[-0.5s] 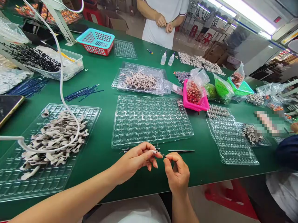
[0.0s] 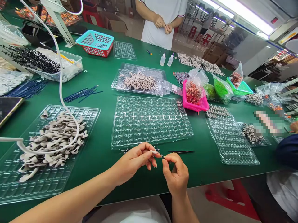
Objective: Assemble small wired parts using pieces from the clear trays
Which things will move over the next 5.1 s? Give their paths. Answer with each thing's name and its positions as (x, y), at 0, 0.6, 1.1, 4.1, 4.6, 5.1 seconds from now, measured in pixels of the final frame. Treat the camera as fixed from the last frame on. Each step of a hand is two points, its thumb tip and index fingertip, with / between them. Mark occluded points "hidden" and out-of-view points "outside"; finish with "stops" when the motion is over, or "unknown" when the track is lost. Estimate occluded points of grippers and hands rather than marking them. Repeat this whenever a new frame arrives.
small whitish molded piece: (154, 152) (156, 156) (157, 159) (180, 104) hidden hidden
left hand: (156, 151)/(155, 154) (155, 156)/(158, 157) (157, 160)/(160, 159) (180, 104)/(178, 101) (159, 136)/(161, 141) (151, 146)/(149, 152)

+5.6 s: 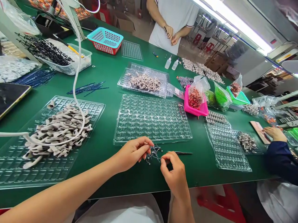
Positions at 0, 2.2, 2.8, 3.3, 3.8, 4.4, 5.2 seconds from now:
small whitish molded piece: hidden hidden hidden (145, 143) (148, 148) (152, 155) (151, 148)
thin dark wire stem: hidden hidden (157, 159) (161, 159) (161, 157) (154, 164) (152, 164)
left hand: (150, 146)/(153, 147) (155, 162)/(148, 159) (156, 158)/(149, 159) (150, 147)/(151, 145) (153, 151)/(156, 154) (158, 157)/(156, 151) (157, 147)/(153, 152)

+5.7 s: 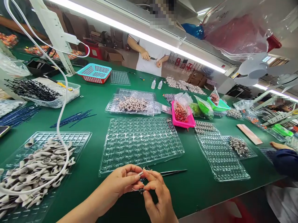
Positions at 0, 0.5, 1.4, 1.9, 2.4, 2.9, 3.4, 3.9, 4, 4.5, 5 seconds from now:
small whitish molded piece: (141, 174) (141, 172) (144, 174) (143, 174) (141, 174) (143, 175) (146, 181) (147, 183) stops
thin dark wire stem: (140, 190) (151, 180) (150, 181) (149, 181) (150, 180) (149, 180) (149, 182) (151, 184) stops
left hand: (144, 174)/(143, 173) (143, 170)/(142, 172) (143, 171)/(144, 175) (144, 171)/(145, 175) (144, 171)/(145, 175) (144, 174)/(145, 176) (144, 180)/(147, 180) (147, 184)/(149, 183) (146, 184)/(150, 183) stops
right hand: (147, 193)/(143, 192) (156, 184)/(154, 183) (154, 184)/(152, 187) (154, 184)/(151, 188) (154, 183)/(152, 188) (153, 185)/(152, 187) (152, 186)/(150, 189) (152, 188)/(150, 185) stops

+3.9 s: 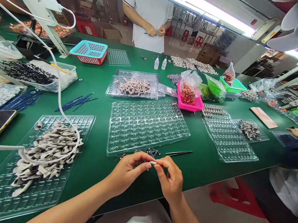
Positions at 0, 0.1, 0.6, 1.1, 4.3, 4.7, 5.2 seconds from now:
left hand: (152, 164)/(155, 163) (152, 164)/(155, 163) (150, 165)/(155, 164) (150, 165)/(155, 163) (167, 117)/(164, 114) (152, 152)/(152, 149) (143, 150)/(146, 152)
right hand: (158, 167)/(155, 164) (158, 168)/(155, 165) (158, 169)/(155, 165) (157, 168)/(154, 166) (175, 168)/(171, 167) (168, 163)/(165, 162) (164, 158)/(162, 159)

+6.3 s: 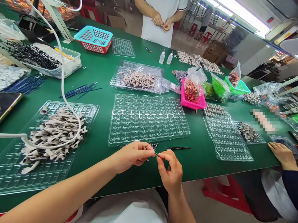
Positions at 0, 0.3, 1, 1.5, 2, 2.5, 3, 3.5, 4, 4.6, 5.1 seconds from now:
small whitish molded piece: hidden hidden hidden hidden hidden (150, 147) (152, 149) (154, 149) (154, 151) (154, 153) (157, 154)
thin dark wire stem: (157, 155) (157, 156) (159, 156) (160, 155) (161, 154) (163, 152) (161, 152) (157, 153) (156, 153) (156, 154) (160, 155)
left hand: (157, 153)/(151, 157) (156, 154)/(150, 157) (156, 153)/(151, 157) (153, 153)/(152, 158) (153, 150)/(150, 156) (151, 149)/(160, 145) (151, 151)/(160, 144) (150, 153)/(160, 142) (148, 155)/(163, 143) (151, 155)/(161, 143) (154, 155)/(159, 153)
right hand: (160, 160)/(159, 158) (161, 160)/(159, 159) (164, 159)/(162, 160) (165, 158)/(164, 159) (167, 159)/(165, 158) (168, 157)/(166, 157) (165, 157)/(163, 156) (161, 158)/(160, 155) (158, 158)/(156, 155) (159, 158)/(157, 155) (162, 158)/(160, 156)

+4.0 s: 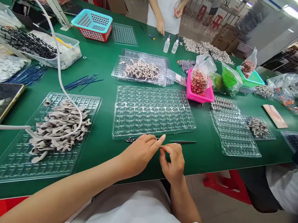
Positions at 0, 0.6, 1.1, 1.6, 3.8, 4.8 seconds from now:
clear compartment tray with rows of finished parts: (232, 127) (232, 127) (232, 127) (232, 127) (232, 127) (238, 141)
left hand: (152, 149)/(168, 137) (156, 148)/(166, 137) (159, 149)/(164, 147) (158, 150)/(164, 149) (216, 153)/(211, 145) (232, 157)/(224, 154)
right hand: (163, 151)/(161, 149) (164, 151)/(162, 149) (166, 152)/(165, 150) (166, 153)/(165, 150) (263, 153)/(265, 152) (278, 170)/(266, 170)

